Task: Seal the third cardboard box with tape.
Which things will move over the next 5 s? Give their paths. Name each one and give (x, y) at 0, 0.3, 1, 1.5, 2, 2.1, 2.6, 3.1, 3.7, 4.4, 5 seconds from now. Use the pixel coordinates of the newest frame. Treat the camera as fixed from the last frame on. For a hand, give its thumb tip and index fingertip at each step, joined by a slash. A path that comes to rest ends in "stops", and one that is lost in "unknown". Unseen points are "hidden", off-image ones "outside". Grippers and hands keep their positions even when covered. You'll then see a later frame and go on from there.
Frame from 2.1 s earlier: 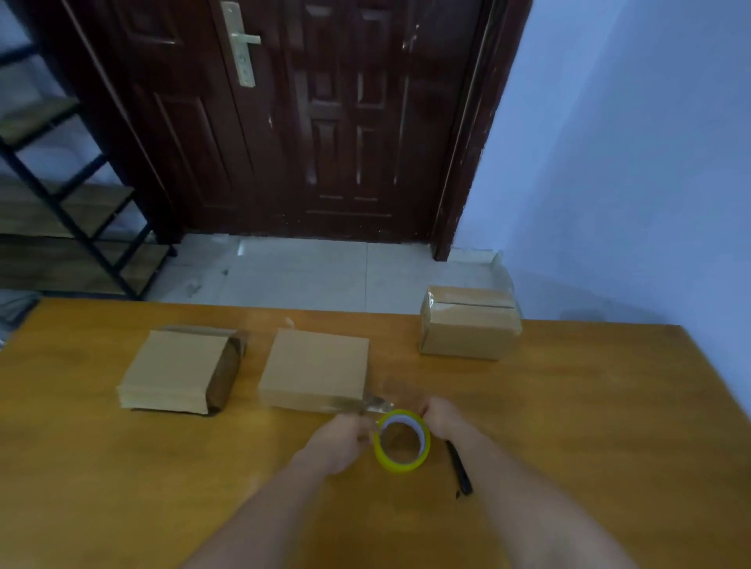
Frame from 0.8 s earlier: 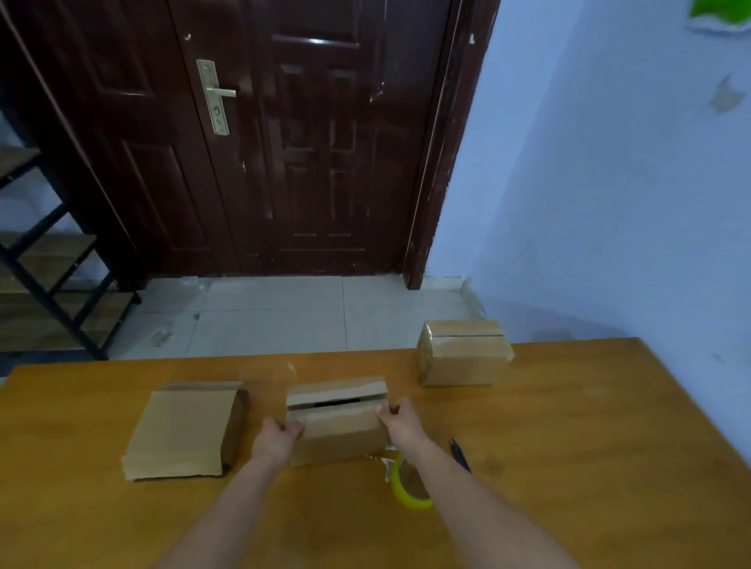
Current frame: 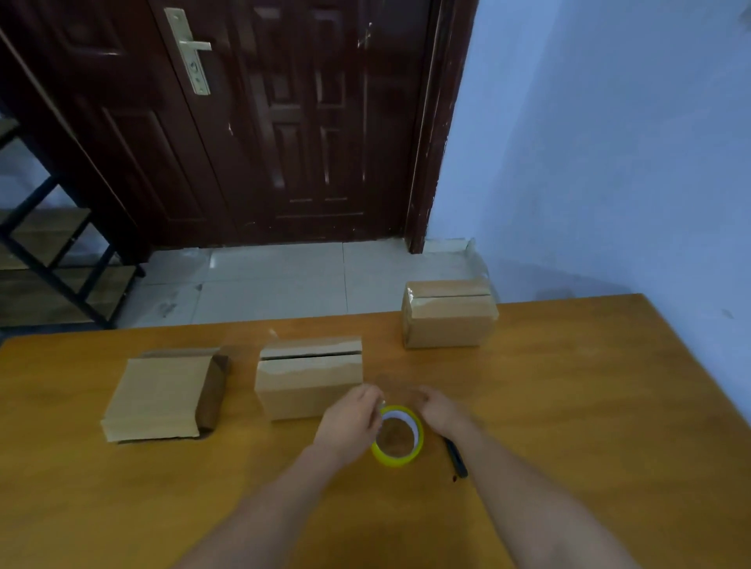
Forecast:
yellow roll of tape: (397, 435) (396, 436) (405, 423) (398, 424) (397, 428) (405, 424) (356, 307) (365, 319) (377, 334) (395, 347) (406, 351)
left hand: (376, 405)/(378, 397) (385, 416)/(386, 410) (403, 384)/(401, 378) (396, 402)/(387, 403) (371, 419)/(374, 408) (376, 412)/(374, 404) (310, 315)/(313, 315) (254, 311)/(259, 311) (250, 329)/(256, 327) (240, 357)/(252, 356) (241, 359)/(249, 357)
right hand: (411, 396)/(405, 393) (408, 418)/(408, 415) (412, 403)/(413, 391) (397, 409)/(397, 397) (390, 445)/(395, 421) (393, 425)/(404, 406) (354, 321)/(372, 301) (361, 322)/(363, 301) (366, 327)/(366, 306) (397, 349)/(395, 332) (398, 345)/(391, 330)

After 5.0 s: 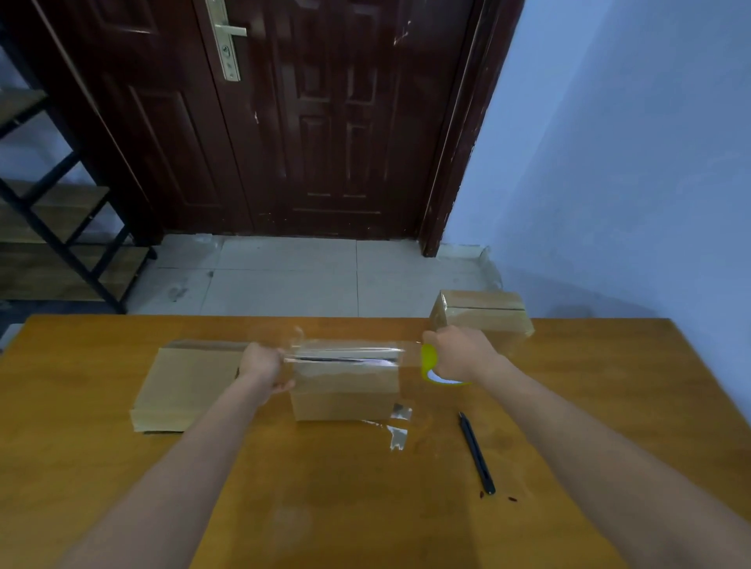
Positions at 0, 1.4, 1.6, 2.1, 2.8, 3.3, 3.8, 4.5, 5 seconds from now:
yellow roll of tape: (441, 361) (433, 371) (433, 371) (422, 382) (407, 388) (409, 387) (408, 388) (418, 386) (418, 386)
black utility knife: (476, 453) (476, 453) (476, 453) (476, 453) (476, 453) (476, 453) (476, 453) (476, 453) (477, 425)
left hand: (276, 358)/(283, 356) (280, 361)/(282, 365) (282, 362)/(283, 368) (284, 369)/(284, 379) (275, 373)/(274, 378) (301, 361)/(285, 362) (370, 356)/(361, 335) (391, 364)/(374, 337) (401, 370)/(414, 367)
right hand: (438, 356)/(430, 340) (432, 365)/(422, 350) (432, 365)/(420, 351) (424, 376)/(413, 364) (410, 385)/(404, 375) (408, 390)/(410, 373) (414, 388)/(404, 364) (448, 390)/(458, 371) (471, 433)/(479, 430)

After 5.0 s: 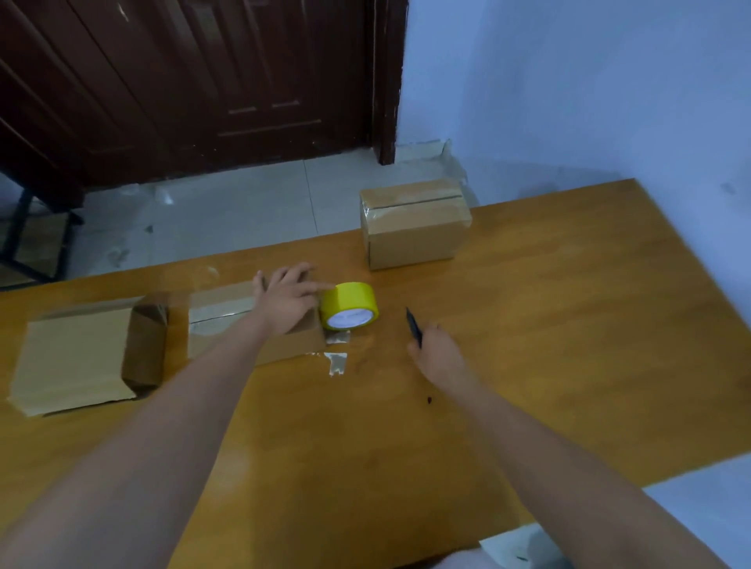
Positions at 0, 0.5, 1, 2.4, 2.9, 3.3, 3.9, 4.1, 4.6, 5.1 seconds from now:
yellow roll of tape: (349, 305) (349, 305) (349, 305) (350, 308) (361, 308) (376, 320) (362, 288) (349, 273) (311, 218) (351, 352)
black utility knife: (417, 333) (354, 313) (344, 312) (381, 372) stops
left hand: (317, 293)/(336, 286) (321, 312)/(337, 284) (322, 312)/(336, 283) (321, 316)/(317, 261) (315, 291)/(316, 268) (319, 295)/(314, 270) (333, 256)/(332, 253) (310, 238)/(310, 250) (267, 216)/(274, 225) (275, 225)/(286, 236)
right hand: (413, 342)/(423, 337) (359, 318)/(355, 304) (350, 318)/(349, 307) (330, 304)/(322, 298) (333, 293)/(330, 293) (351, 304)/(349, 300) (333, 257)/(330, 252) (316, 238)/(313, 236) (285, 200)/(296, 203) (313, 298)/(332, 319)

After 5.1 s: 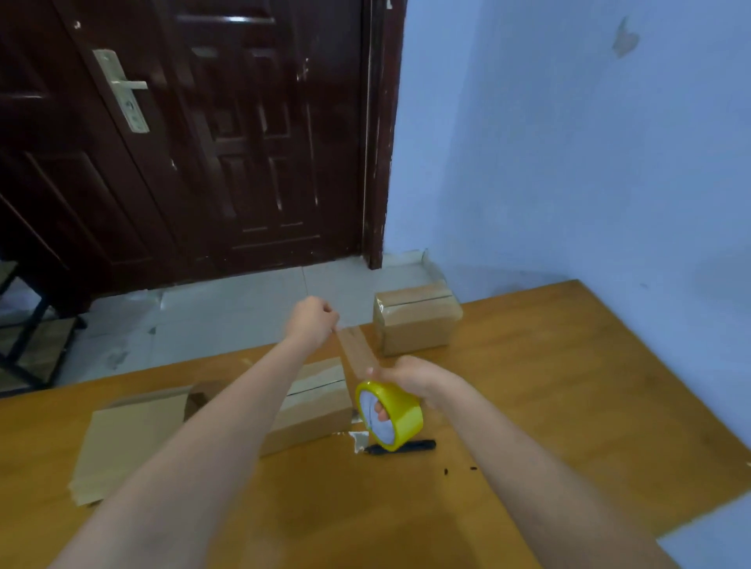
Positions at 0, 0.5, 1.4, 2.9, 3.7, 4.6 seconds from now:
yellow roll of tape: (390, 415) (361, 433) (362, 434) (364, 431) (363, 437) (357, 447)
left hand: (326, 320)/(336, 328) (328, 344)/(331, 350) (331, 347)/(332, 354) (336, 346)/(329, 350) (346, 383)/(339, 353) (363, 435)/(344, 373)
right hand: (362, 371)/(375, 388) (350, 422)/(346, 424) (352, 420)/(349, 423) (353, 420)/(348, 421) (353, 423)/(349, 424) (346, 426)/(340, 431)

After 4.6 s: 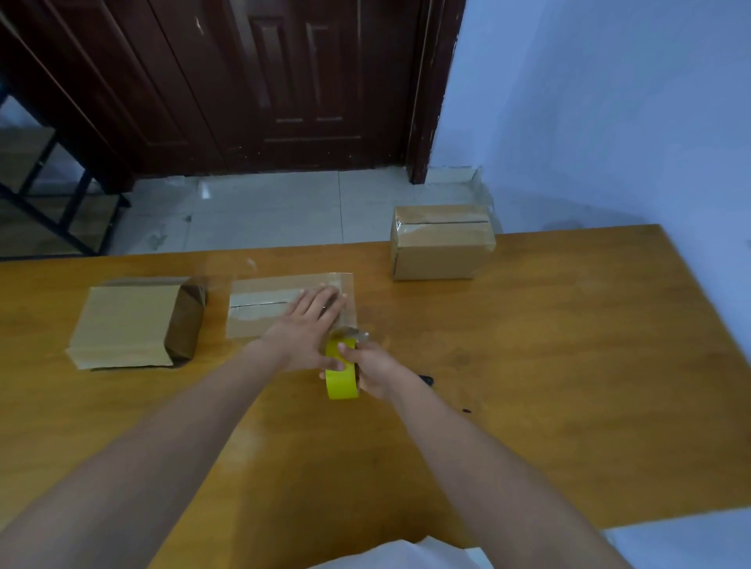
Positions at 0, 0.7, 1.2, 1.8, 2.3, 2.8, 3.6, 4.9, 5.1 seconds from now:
black utility knife: (424, 380) (375, 383) (394, 354) (375, 346) (370, 342) (409, 353) (400, 360) stops
left hand: (346, 360)/(341, 291) (356, 364)/(342, 287) (369, 362)/(354, 286) (362, 364)/(348, 287) (360, 364)/(347, 287) (358, 364)/(344, 288) (358, 363)/(342, 288) (341, 321)/(341, 286) (341, 320)/(340, 285)
right hand: (333, 346)/(327, 350) (383, 388)/(382, 375) (392, 362)/(399, 354) (395, 360)/(382, 349) (395, 352)/(387, 347) (424, 354)/(416, 343) (336, 349)/(338, 346) (354, 342)/(351, 346) (362, 333)/(358, 339)

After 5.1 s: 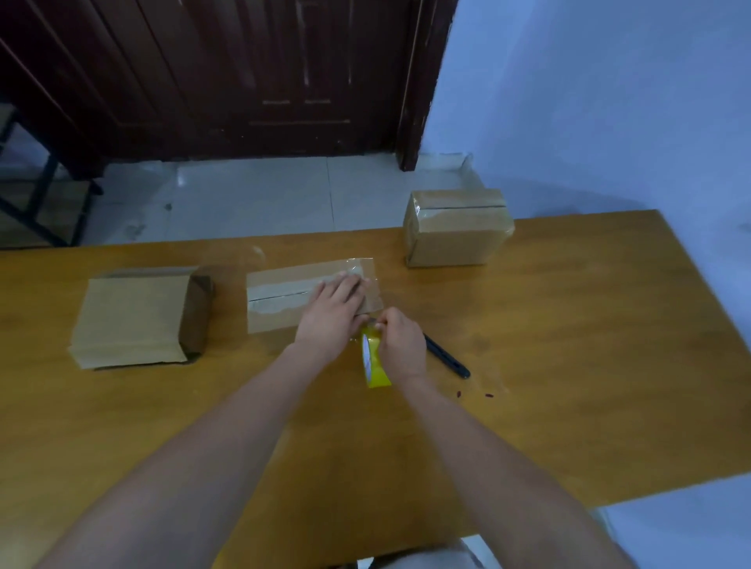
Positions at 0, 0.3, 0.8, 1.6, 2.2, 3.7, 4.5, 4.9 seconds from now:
yellow roll of tape: (377, 358) (392, 347) (397, 361) (393, 342) stops
left hand: (366, 308)/(364, 272) (366, 316)/(355, 294) (368, 316)/(357, 293) (367, 316)/(361, 285) (370, 321)/(352, 281) (367, 314)/(355, 265) stops
right hand: (387, 321)/(383, 327) (416, 310)/(411, 312) (401, 330)/(404, 331) (397, 297)/(409, 304) (372, 275)/(372, 291) (379, 270)/(363, 245) (375, 288)/(355, 283) (377, 309)/(371, 301)

